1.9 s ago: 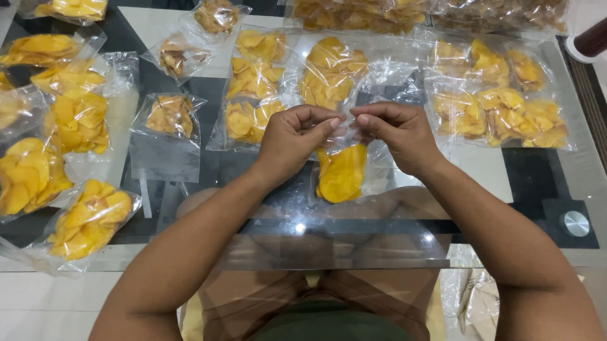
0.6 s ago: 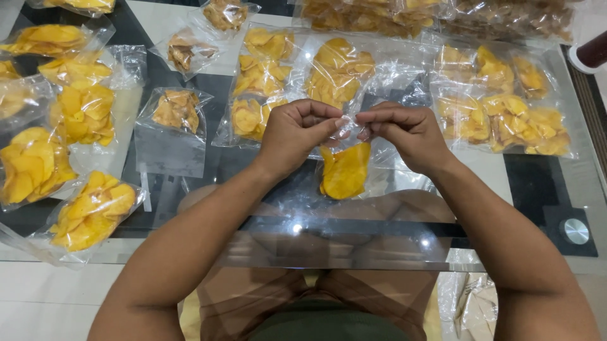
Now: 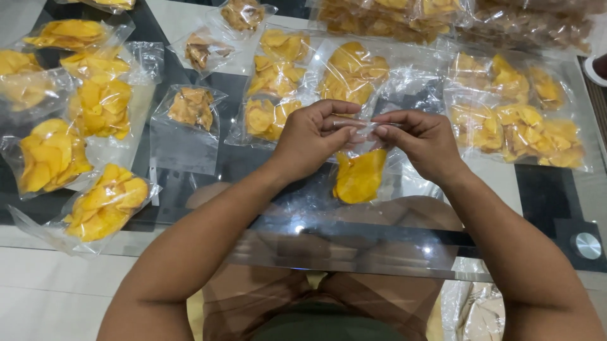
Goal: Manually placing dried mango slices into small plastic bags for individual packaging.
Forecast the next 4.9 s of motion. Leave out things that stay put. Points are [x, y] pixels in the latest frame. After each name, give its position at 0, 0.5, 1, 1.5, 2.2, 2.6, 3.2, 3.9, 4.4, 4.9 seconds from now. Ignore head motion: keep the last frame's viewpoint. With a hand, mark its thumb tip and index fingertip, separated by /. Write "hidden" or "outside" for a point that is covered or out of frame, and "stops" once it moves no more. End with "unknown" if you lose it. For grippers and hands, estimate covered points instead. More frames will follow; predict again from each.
small clear bag of yellow mango slices: [359, 170] [358, 163] [361, 158] [360, 155] [356, 154] [355, 151] [356, 144] [354, 145] [350, 103] [352, 105]
left hand: [356, 133]/[362, 113] [348, 124]/[360, 112] [343, 122]/[360, 109] [354, 125]/[360, 106] [352, 124]/[358, 105] [352, 127]/[359, 102] [358, 138]/[360, 107] [358, 124]/[358, 110] [362, 122]/[368, 113] [363, 140]/[385, 113]

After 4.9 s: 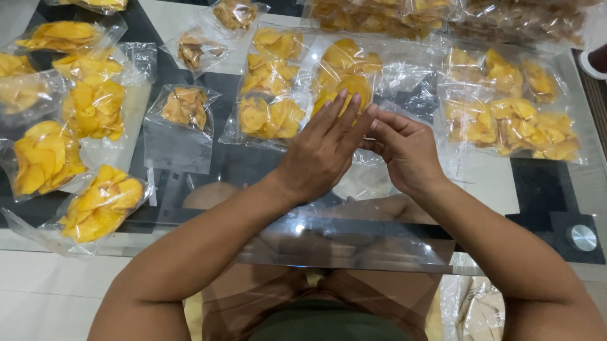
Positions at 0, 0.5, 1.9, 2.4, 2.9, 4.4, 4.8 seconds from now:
small clear bag of yellow mango slices: [343, 101] [367, 86] [545, 83] [455, 121] [386, 101] [347, 138] [342, 138]
left hand: [355, 136]/[376, 109] [347, 122]/[346, 78] [284, 84]/[260, 54] [285, 85]/[262, 54] [285, 88]/[262, 54] [363, 175]/[366, 118] [362, 176]/[366, 119]
right hand: [370, 122]/[366, 112] [396, 106]/[397, 92] [565, 108]/[578, 99] [492, 131]/[487, 126] [418, 123]/[417, 120] [371, 133]/[363, 105] [377, 139]/[371, 97]

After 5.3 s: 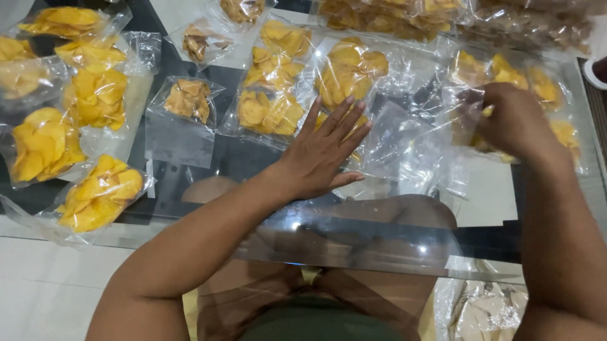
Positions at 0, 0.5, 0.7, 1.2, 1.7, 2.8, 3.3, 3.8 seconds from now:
small clear bag of yellow mango slices: [343, 133] [344, 140] [344, 140] [344, 140] [344, 140] [341, 137] [346, 152] [328, 158]
large clear bag of mango packets: [324, 90] [324, 90] [324, 90] [324, 90] [324, 90] [321, 93] [335, 103] [332, 109]
left hand: [364, 178]/[371, 123] [358, 138]/[357, 109] [336, 106]/[330, 78] [106, 4]/[78, 6] [140, 41]/[110, 13] [390, 176]/[386, 185] [373, 192]/[378, 212] [354, 198]/[356, 188]
right hand: [463, 113]/[463, 102] [523, 76]/[521, 69] [496, 95]/[491, 72] [468, 103]/[461, 97] [451, 116]/[456, 84] [424, 61]/[428, 64] [469, 91]/[458, 79] [470, 117]/[449, 91]

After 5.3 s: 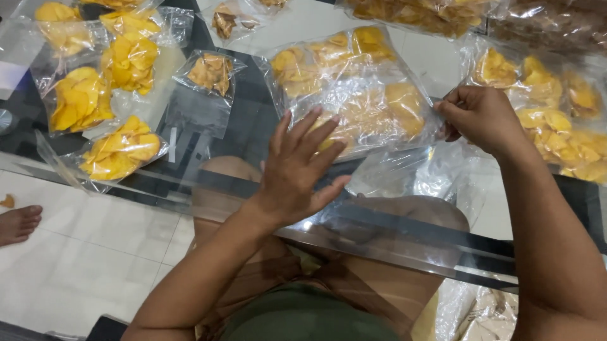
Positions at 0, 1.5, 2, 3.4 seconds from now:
small clear bag of yellow mango slices: [321, 131] [310, 119] [340, 38] outside
large clear bag of mango packets: [346, 93] [366, 102] [386, 79] outside
left hand: [353, 176]/[348, 139] [307, 139]/[297, 101] [316, 8]/[307, 7] outside
right hand: [437, 106]/[439, 118] [446, 108]/[455, 88] outside/[486, 23] outside

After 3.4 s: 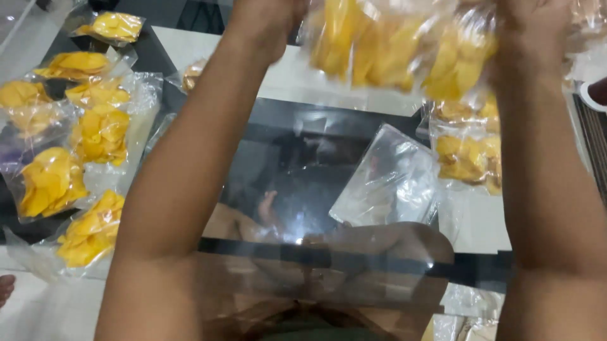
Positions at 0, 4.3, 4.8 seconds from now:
left hand: [314, 22]/[305, 16] [301, 153]/[285, 112] [308, 167]/[304, 146]

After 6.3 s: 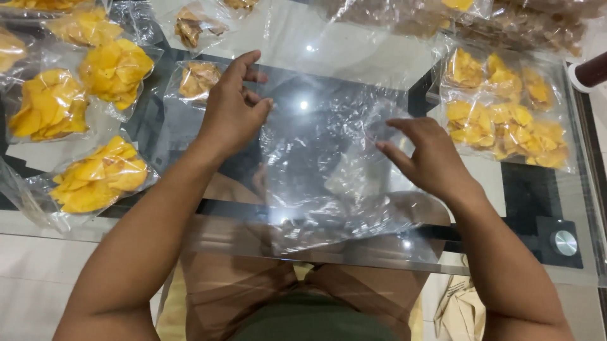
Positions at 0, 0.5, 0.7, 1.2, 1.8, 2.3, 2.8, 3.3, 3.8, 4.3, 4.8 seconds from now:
large empty clear plastic bag: [341, 137] [335, 152] [323, 148] [296, 164] [298, 170] [343, 172] [352, 160] [344, 156] [426, 97] [352, 135] [357, 136]
left hand: [270, 102]/[256, 53] [273, 106]/[265, 76] [327, 228]/[312, 205] [303, 252]/[284, 206] [300, 255]/[279, 209] [308, 243]/[313, 198] [247, 120]/[249, 95] [241, 90]/[246, 99] [284, 131]/[275, 121] [284, 202]/[282, 208] [212, 137]/[220, 122]
right hand: [379, 148]/[386, 123] [356, 185]/[358, 156] [357, 184]/[358, 148] [382, 144]/[384, 117] [395, 115]/[410, 81] [461, 109]/[462, 109] [481, 117]/[485, 87] [479, 109]/[478, 101] [523, 99]/[521, 89] [510, 113]/[482, 114] [456, 113]/[463, 97]

